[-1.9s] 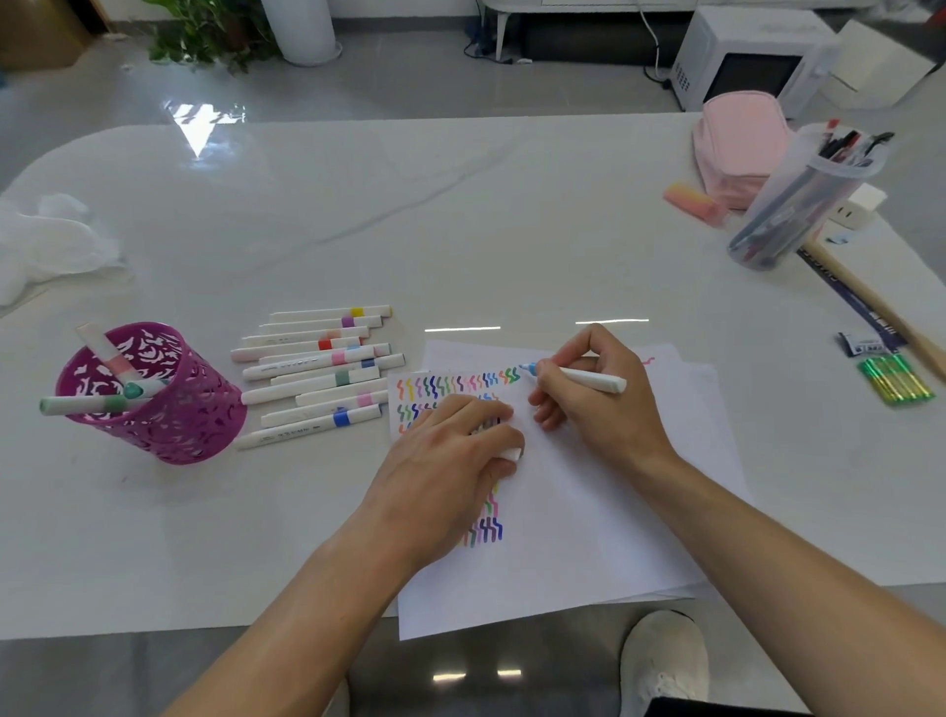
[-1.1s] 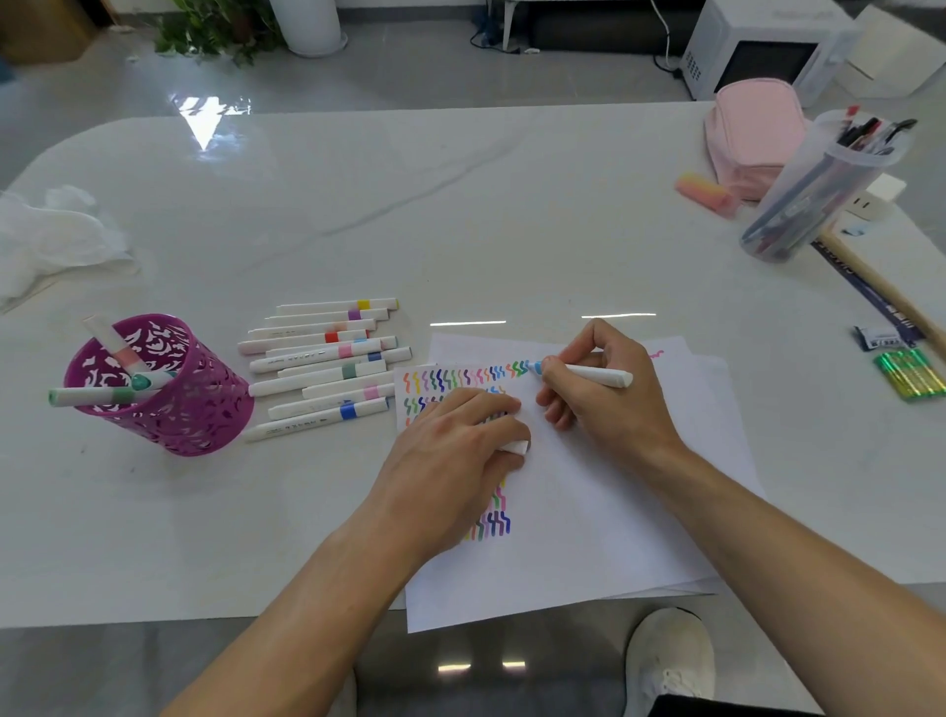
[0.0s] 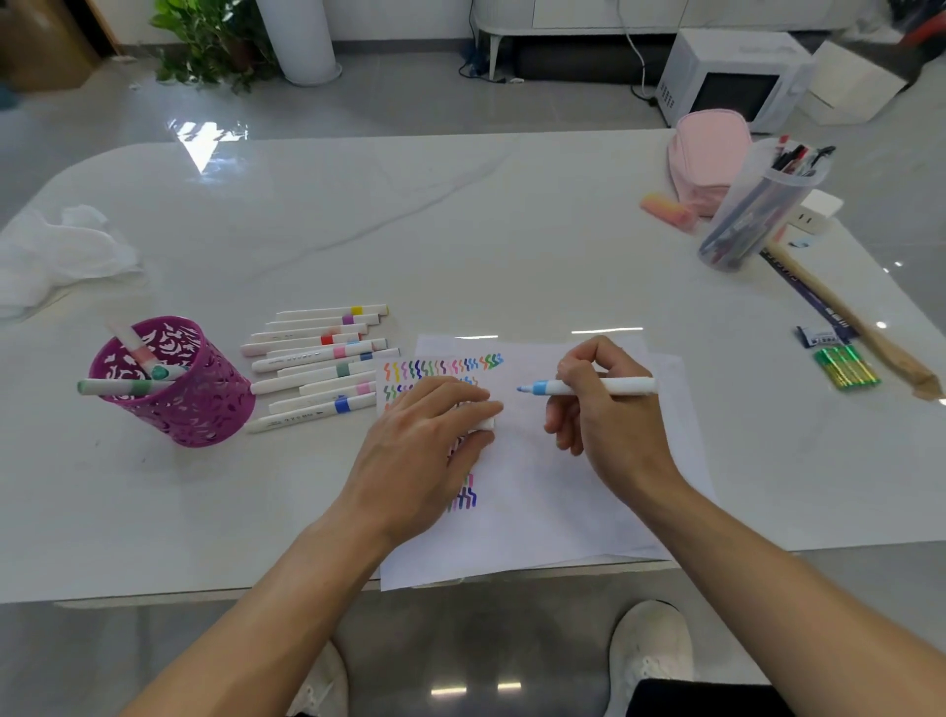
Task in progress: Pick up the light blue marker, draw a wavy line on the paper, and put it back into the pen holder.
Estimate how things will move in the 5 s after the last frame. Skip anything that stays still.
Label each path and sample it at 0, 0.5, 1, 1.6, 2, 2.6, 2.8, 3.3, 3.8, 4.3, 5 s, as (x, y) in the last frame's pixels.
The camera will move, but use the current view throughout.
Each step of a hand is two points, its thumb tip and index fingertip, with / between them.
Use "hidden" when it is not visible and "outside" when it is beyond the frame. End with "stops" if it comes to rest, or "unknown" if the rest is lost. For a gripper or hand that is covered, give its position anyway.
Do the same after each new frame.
white marker with light blue band: (591, 387) (577, 399) (542, 410) (544, 405) (557, 396) (492, 383) (423, 377) (185, 311) (96, 325) (122, 345) (153, 370)
white marker with dark blue band: (312, 412) (312, 412) (312, 412) (312, 412) (312, 412) (312, 412) (312, 412) (312, 412) (312, 412) (312, 412) (350, 410)
left hand: (482, 432)/(493, 405) (500, 437)/(496, 411) (499, 439)/(500, 425) (498, 429)/(488, 435) (502, 415)/(496, 424) (458, 402)/(457, 378) (399, 381)/(404, 357) (201, 314)/(190, 299) (77, 308)/(67, 291) (202, 349)/(168, 297) (344, 421)/(350, 384)
right hand: (565, 363)/(563, 383) (553, 382)/(544, 406) (517, 396)/(516, 419) (510, 385)/(516, 426) (518, 380)/(537, 419) (486, 353)/(494, 380) (459, 381)/(469, 394) (451, 450)/(471, 436) (444, 450)/(465, 435) stops

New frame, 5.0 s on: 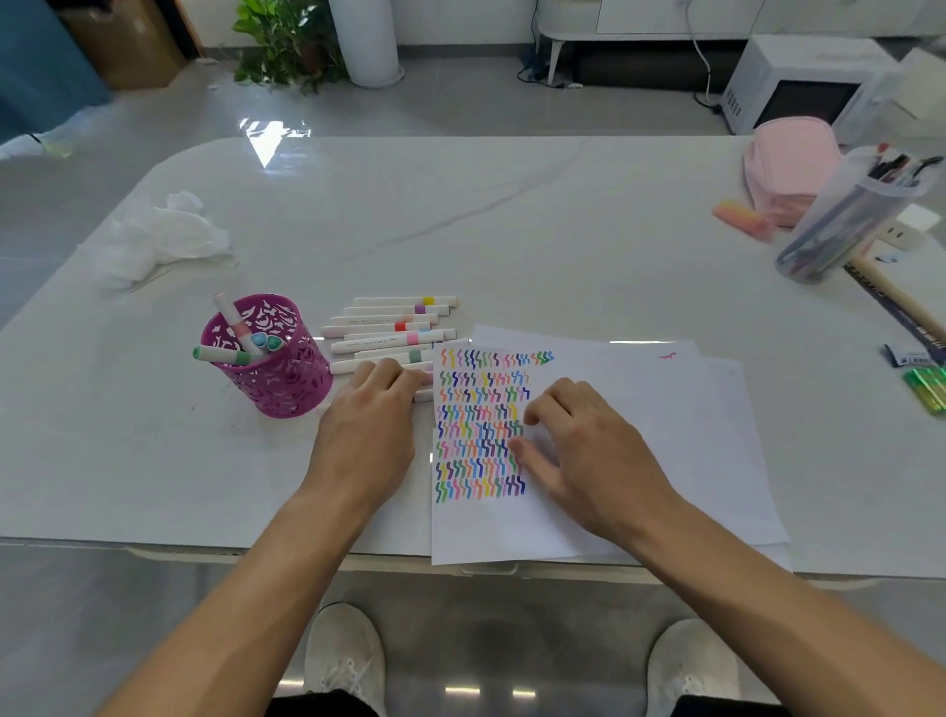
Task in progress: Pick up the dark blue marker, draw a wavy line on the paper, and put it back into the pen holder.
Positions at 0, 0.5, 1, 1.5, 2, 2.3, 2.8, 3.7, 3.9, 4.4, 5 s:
white marker with dark blue band: (421, 395) (430, 357) (546, 375) (587, 397) (569, 420) (568, 422) (605, 407) (633, 343) (618, 350) (609, 347) (604, 345)
left hand: (417, 404)/(425, 369) (424, 365)/(430, 330) (523, 367)/(506, 343) (547, 395)/(556, 380) (541, 403)/(548, 425) (537, 398)/(548, 425) (507, 374)/(514, 383) (540, 399)/(547, 360) (544, 404)/(549, 367) stops
right hand: (514, 440)/(530, 424) (536, 426)/(542, 409) (524, 408)/(543, 348) (562, 409)/(565, 377) (552, 421)/(552, 422) (550, 420)/(548, 428) (567, 399)/(578, 377) (596, 330)/(576, 351) (583, 346)/(580, 345) (575, 345)/(577, 348) (572, 349)/(573, 351)

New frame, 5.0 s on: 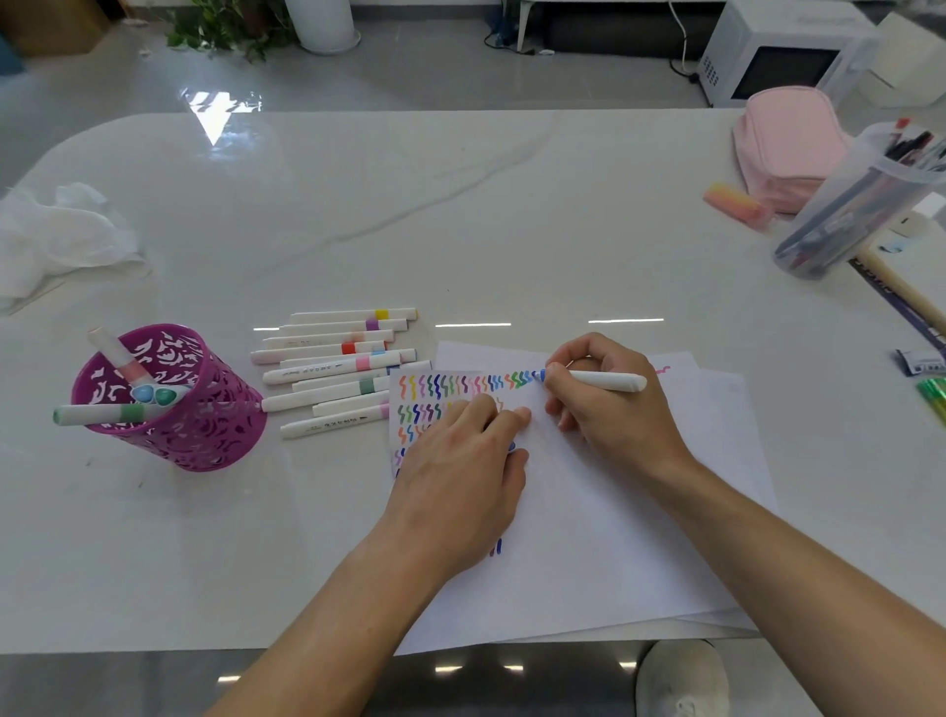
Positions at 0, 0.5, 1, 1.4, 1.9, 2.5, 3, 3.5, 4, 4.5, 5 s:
white marker with dark blue band: (591, 378) (613, 382) (634, 404) (631, 421) (593, 417) (586, 424) (586, 428) (564, 419) (311, 367) (40, 381) (101, 401)
left hand: (525, 438)/(529, 394) (524, 438)/(528, 392) (502, 426)/(503, 410) (509, 448)/(525, 421) (508, 446)/(526, 437) (499, 442)/(527, 453) (494, 442)/(525, 453) (489, 422)/(505, 420) (274, 331)/(277, 312) outside (147, 384)/(112, 311)
right hand: (551, 371)/(553, 374) (565, 370)/(565, 373) (578, 394)/(571, 379) (575, 415)/(557, 425) (556, 393)/(557, 428) (569, 382)/(547, 426) (569, 386)/(532, 427) (557, 397)/(542, 409) (536, 440)/(543, 454) (505, 451)/(511, 458) (514, 448)/(516, 451)

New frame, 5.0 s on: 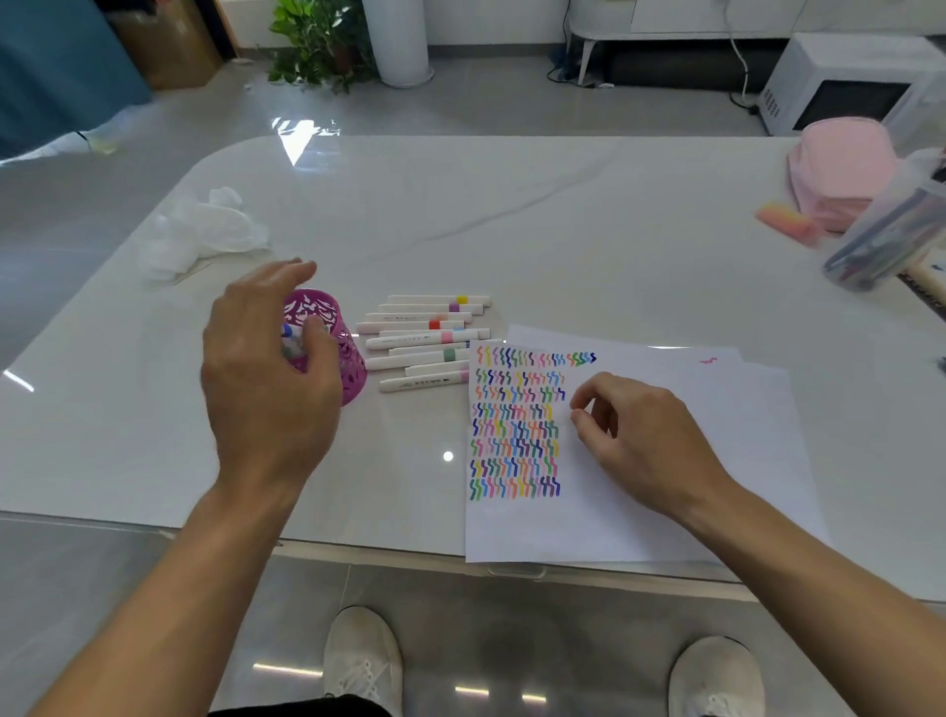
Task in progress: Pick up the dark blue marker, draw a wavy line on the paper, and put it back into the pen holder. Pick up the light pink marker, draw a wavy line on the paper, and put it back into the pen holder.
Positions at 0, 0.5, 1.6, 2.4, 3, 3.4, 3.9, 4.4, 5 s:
white marker with light pink band: (426, 381) (458, 377) (525, 360) (616, 411) (606, 420) (633, 399) (660, 361) (656, 365) (638, 376)
left hand: (319, 319)/(304, 265) (444, 380)/(455, 358) (521, 372)/(519, 345) (588, 386)/(589, 406) (570, 390)/(566, 414) (541, 366)/(545, 384) (565, 395)/(578, 372) (578, 402)/(587, 380) (577, 401)/(586, 385)
right hand: (575, 411)/(577, 413) (610, 416)/(609, 418) (571, 394)/(577, 376) (590, 404)/(598, 419) (578, 410)/(571, 416) (616, 387)/(630, 382) (624, 358)/(627, 355) (611, 362)/(630, 367) (598, 369)/(625, 376)

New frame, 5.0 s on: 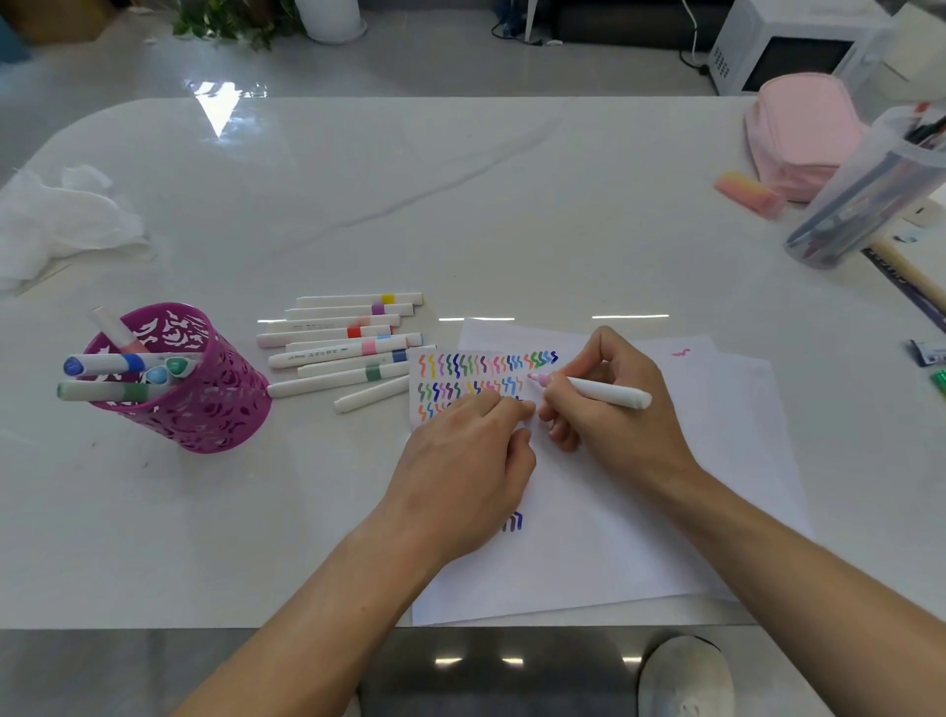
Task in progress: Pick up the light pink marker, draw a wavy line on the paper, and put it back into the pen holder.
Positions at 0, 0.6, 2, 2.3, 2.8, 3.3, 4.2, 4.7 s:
white marker with light pink band: (591, 389) (588, 385) (630, 407) (611, 409) (615, 408) (621, 408) (74, 308) (133, 352)
left hand: (523, 421)/(534, 398) (525, 422)/(537, 398) (515, 429)/(523, 411) (522, 434)/(537, 416) (518, 432)/(547, 430) (531, 428)/(553, 424) outside (91, 334)/(106, 310)
right hand: (546, 380)/(577, 387) (545, 369)/(575, 381) (582, 396)/(587, 412) (576, 383)/(571, 420) (580, 380)/(630, 446) (578, 377)/(627, 448) (551, 370)/(531, 395) (533, 378)/(519, 402)

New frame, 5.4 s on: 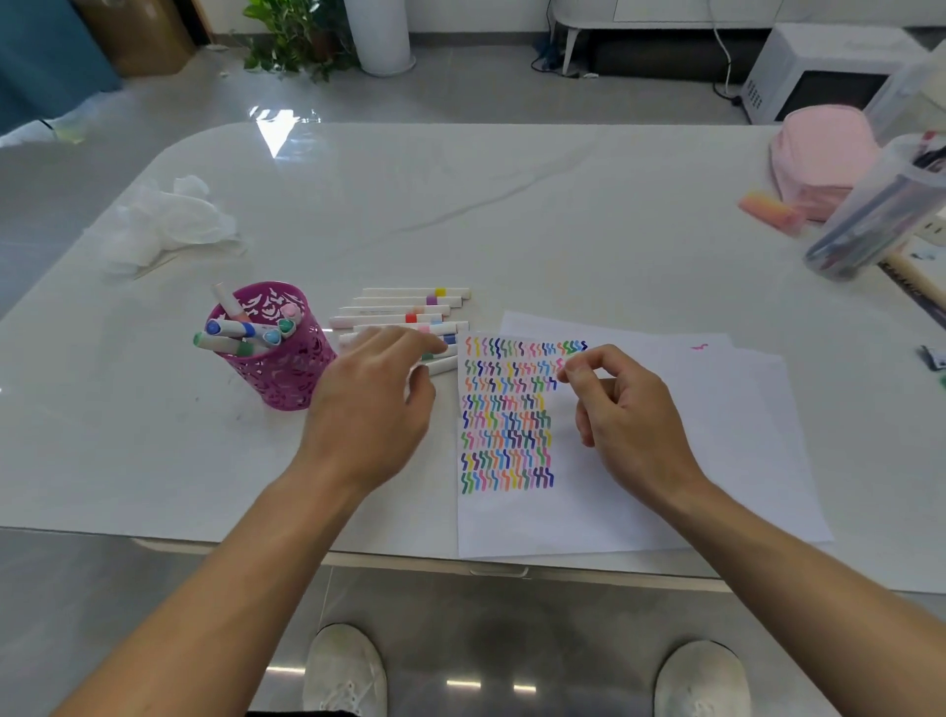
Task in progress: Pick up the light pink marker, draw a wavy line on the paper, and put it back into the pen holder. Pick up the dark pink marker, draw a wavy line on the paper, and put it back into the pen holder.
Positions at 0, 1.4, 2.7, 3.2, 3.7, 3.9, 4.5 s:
white marker with dark pink band: (442, 365) (588, 386) (583, 428) (618, 376) (643, 350) (635, 351) (622, 371)
left hand: (422, 368)/(439, 347) (548, 397)/(544, 400) (548, 387)/(553, 416) (528, 376)/(524, 401) (551, 402)/(563, 372) (551, 399)/(564, 377) (552, 396)/(560, 387)
right hand: (575, 359)/(564, 381) (604, 348)/(582, 365) (547, 417)/(580, 434) (623, 375)/(600, 378) (610, 338)/(588, 366) (593, 353)/(610, 347) (586, 356)/(612, 362)

